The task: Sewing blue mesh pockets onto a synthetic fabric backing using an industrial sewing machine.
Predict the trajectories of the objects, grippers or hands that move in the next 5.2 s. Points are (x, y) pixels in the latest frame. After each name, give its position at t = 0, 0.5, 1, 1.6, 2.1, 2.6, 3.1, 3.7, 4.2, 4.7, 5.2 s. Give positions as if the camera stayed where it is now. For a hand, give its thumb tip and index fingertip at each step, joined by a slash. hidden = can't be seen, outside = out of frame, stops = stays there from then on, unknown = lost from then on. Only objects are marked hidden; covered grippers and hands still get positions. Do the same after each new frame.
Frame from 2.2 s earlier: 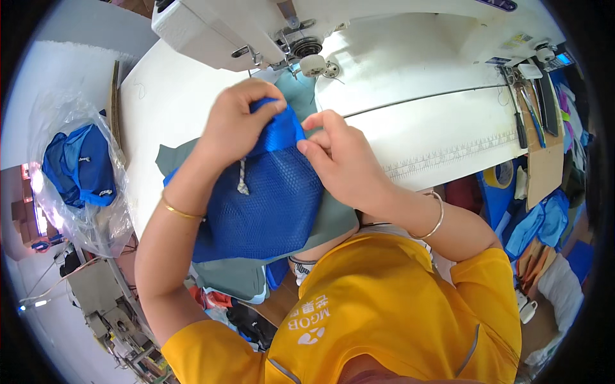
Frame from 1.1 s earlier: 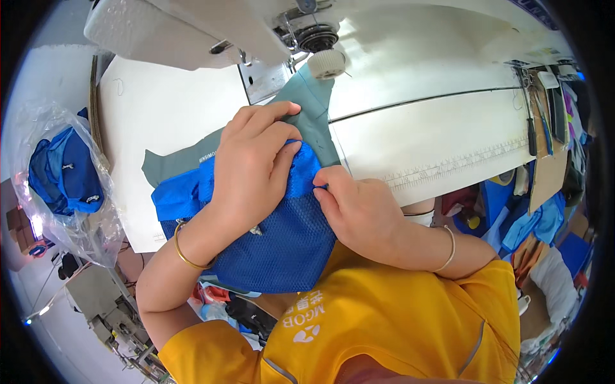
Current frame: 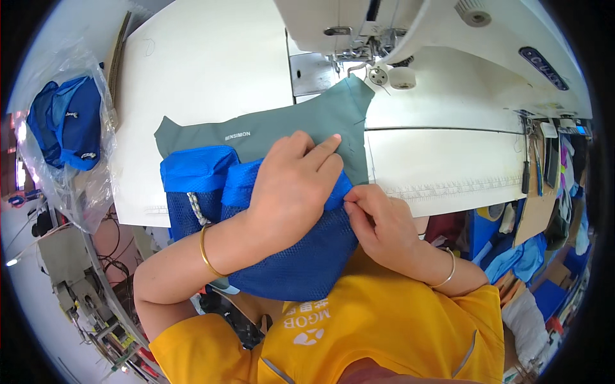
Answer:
blue mesh pocket: (293, 245) (297, 254) (295, 247) (298, 233) (293, 217) (294, 212) (294, 208) (291, 208) (291, 209) (296, 211) (299, 189)
grey-green fabric backing panel: (269, 134) (269, 136) (280, 133) (293, 119) (334, 112) (340, 112) (342, 111) (338, 111) (340, 111) (341, 107) (330, 107)
left hand: (323, 180)/(330, 163) (326, 185)/(332, 168) (321, 183)/(328, 167) (322, 152)/(324, 145) (323, 133)/(324, 129) (324, 131)/(324, 128) (325, 129)/(323, 125) (324, 129)/(323, 124) (324, 132)/(322, 124) (328, 126)/(329, 120) (320, 157)/(332, 143)
right hand: (346, 208)/(351, 198) (352, 209)/(353, 201) (346, 209)/(350, 199) (344, 200)/(351, 189) (346, 183)/(351, 172) (344, 183)/(350, 172) (342, 181)/(348, 170) (340, 185)/(346, 172) (343, 192)/(347, 179) (343, 186)/(346, 178) (341, 183)/(345, 177)

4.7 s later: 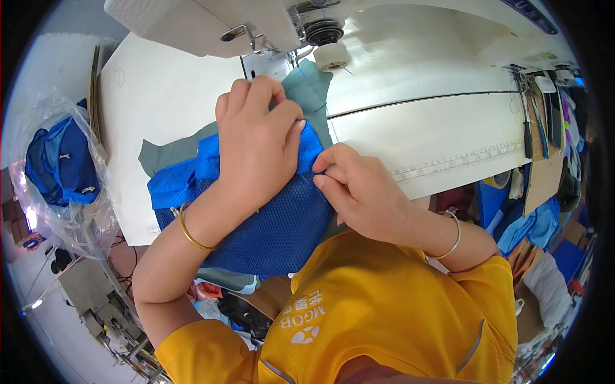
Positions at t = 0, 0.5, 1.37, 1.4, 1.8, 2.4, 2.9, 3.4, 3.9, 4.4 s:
blue mesh pocket: (275, 213) (274, 191) (251, 162) (250, 159) (243, 137) (242, 132) (240, 124) stops
grey-green fabric backing panel: (303, 98) (290, 101) (327, 183) (329, 182) (320, 171) (320, 171) (323, 170) (316, 174) (320, 172) (323, 174)
left hand: (294, 121)/(293, 115) (289, 154)/(298, 138) (290, 141)/(303, 113) (290, 136)/(304, 108) (286, 108)/(294, 82) (284, 98)/(285, 80) (300, 169)/(297, 159) (295, 117)/(300, 83) stops
right hand: (319, 180)/(322, 171) (317, 177)/(321, 170) (327, 111)/(319, 87) (327, 106)/(321, 83) (333, 75)/(333, 70) (327, 69)/(332, 67) (312, 91)/(321, 109) (297, 97)/(305, 119) (320, 106)/(322, 92) (328, 116)/(314, 90)

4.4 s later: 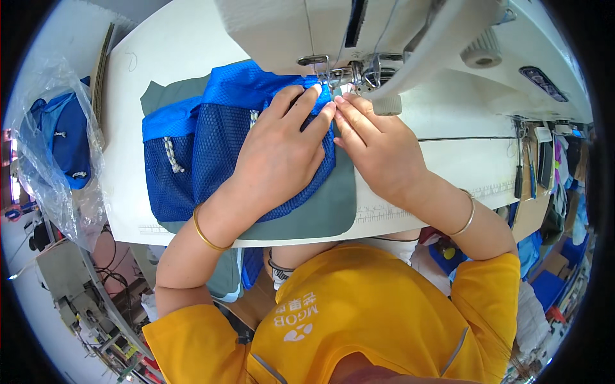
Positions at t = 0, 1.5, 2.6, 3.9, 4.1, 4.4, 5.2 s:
grey-green fabric backing panel: (332, 197) (335, 196) (339, 191) (328, 205) (328, 208) (328, 207) (328, 184)
left hand: (314, 141)/(327, 108) (315, 145)/(328, 108) (297, 202)/(307, 181) (306, 147)/(324, 113) (302, 147)/(326, 115) (303, 145)/(327, 115) (306, 121)/(316, 99)
right hand: (343, 141)/(336, 114) (343, 149)/(342, 120) (344, 145)/(350, 130) (329, 176)/(351, 177) (335, 182)/(341, 160) (338, 178)/(340, 157) (335, 155)/(340, 137)

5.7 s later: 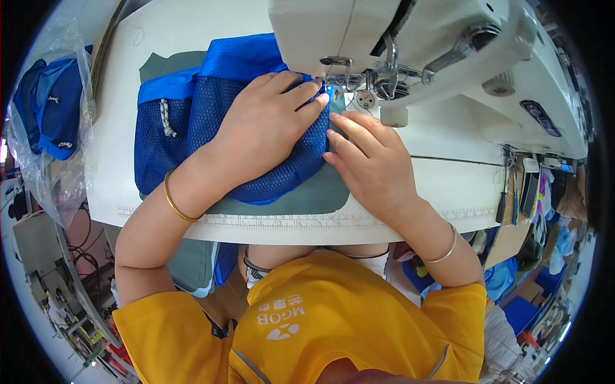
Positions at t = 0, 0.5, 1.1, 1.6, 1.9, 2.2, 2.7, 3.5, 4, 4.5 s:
blue mesh pocket: (252, 117) (254, 119) (272, 111) (245, 102) (279, 130) (261, 136) (251, 132) (253, 133) (248, 138) (254, 124)
grey-green fabric backing panel: (317, 187) (315, 190) (311, 179) (325, 176) stops
blue-handled thread snips: (514, 200) (514, 200) (514, 200) (514, 200) (516, 191) (515, 187) (430, 146) (354, 101) (363, 99) (348, 98)
left hand: (299, 121)/(314, 99) (297, 121)/(314, 99) (279, 152)/(286, 141) (230, 112)/(236, 101) (297, 132)/(283, 126) (300, 127)/(287, 117) (294, 126)/(288, 121) (295, 120)/(304, 103) (307, 130)/(315, 110) (310, 125)/(321, 105)
right hand: (332, 159)/(334, 135) (328, 165)/(328, 133) (333, 167)/(335, 144) (489, 197)/(496, 189) (511, 203)/(514, 201) (517, 197)/(522, 196) (437, 166)/(441, 144) (358, 109)/(362, 108) (358, 115)/(363, 110) (361, 116)/(365, 106)

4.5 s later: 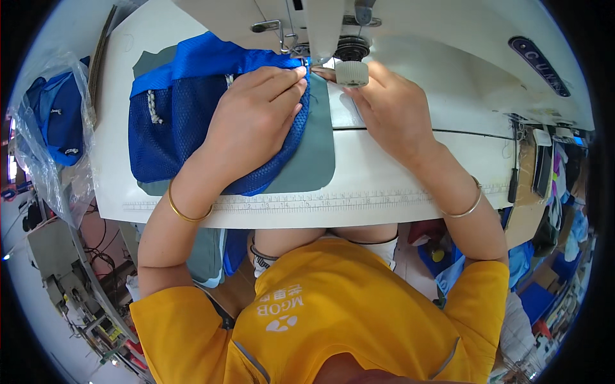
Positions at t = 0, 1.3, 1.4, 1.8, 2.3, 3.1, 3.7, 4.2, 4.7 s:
blue mesh pocket: (235, 110) (238, 110) (237, 108) (250, 113) (248, 114) (248, 105) (245, 107) stops
grey-green fabric backing panel: (309, 154) (309, 154) (309, 154) (317, 155) (317, 155) (299, 173) stops
blue-handled thread snips: (329, 74) (525, 187) stops
left hand: (293, 106)/(302, 84) (265, 174)/(277, 151) (267, 171)/(280, 152) (289, 178)/(292, 166) (291, 174)/(290, 166) (272, 155)/(262, 148) (267, 155)/(275, 148) (265, 152)/(266, 134) (262, 149)/(275, 137)
right hand: (347, 92)/(351, 81) (383, 187)/(383, 164) (330, 202)/(325, 176) (323, 215)/(319, 190) (321, 215)/(322, 194) (333, 152)/(329, 134) (302, 136)/(288, 112) (298, 147)/(284, 126) (323, 121)/(322, 109)

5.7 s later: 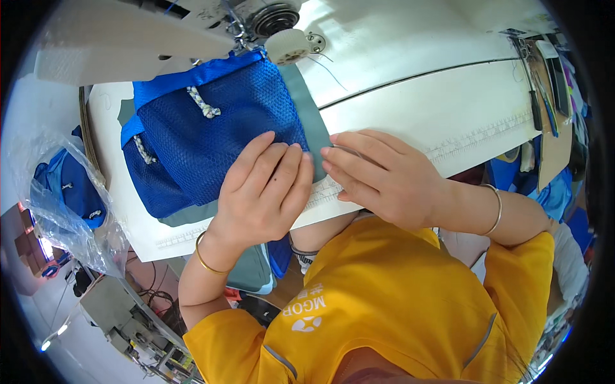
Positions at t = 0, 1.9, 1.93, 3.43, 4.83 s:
blue mesh pocket: (226, 125) (225, 124) (227, 124) (219, 104) (215, 96)
grey-green fabric backing panel: (312, 134) (309, 115) (310, 115) (299, 97) (195, 166)
left hand: (297, 182)/(302, 161) (291, 132)/(287, 93) (292, 132)/(288, 93) (284, 110)/(281, 87) (284, 122)/(284, 104)
right hand: (352, 193)/(339, 168) (347, 185)/(322, 154) (347, 185)/(322, 154) (336, 164)/(310, 131) (325, 128)/(308, 100)

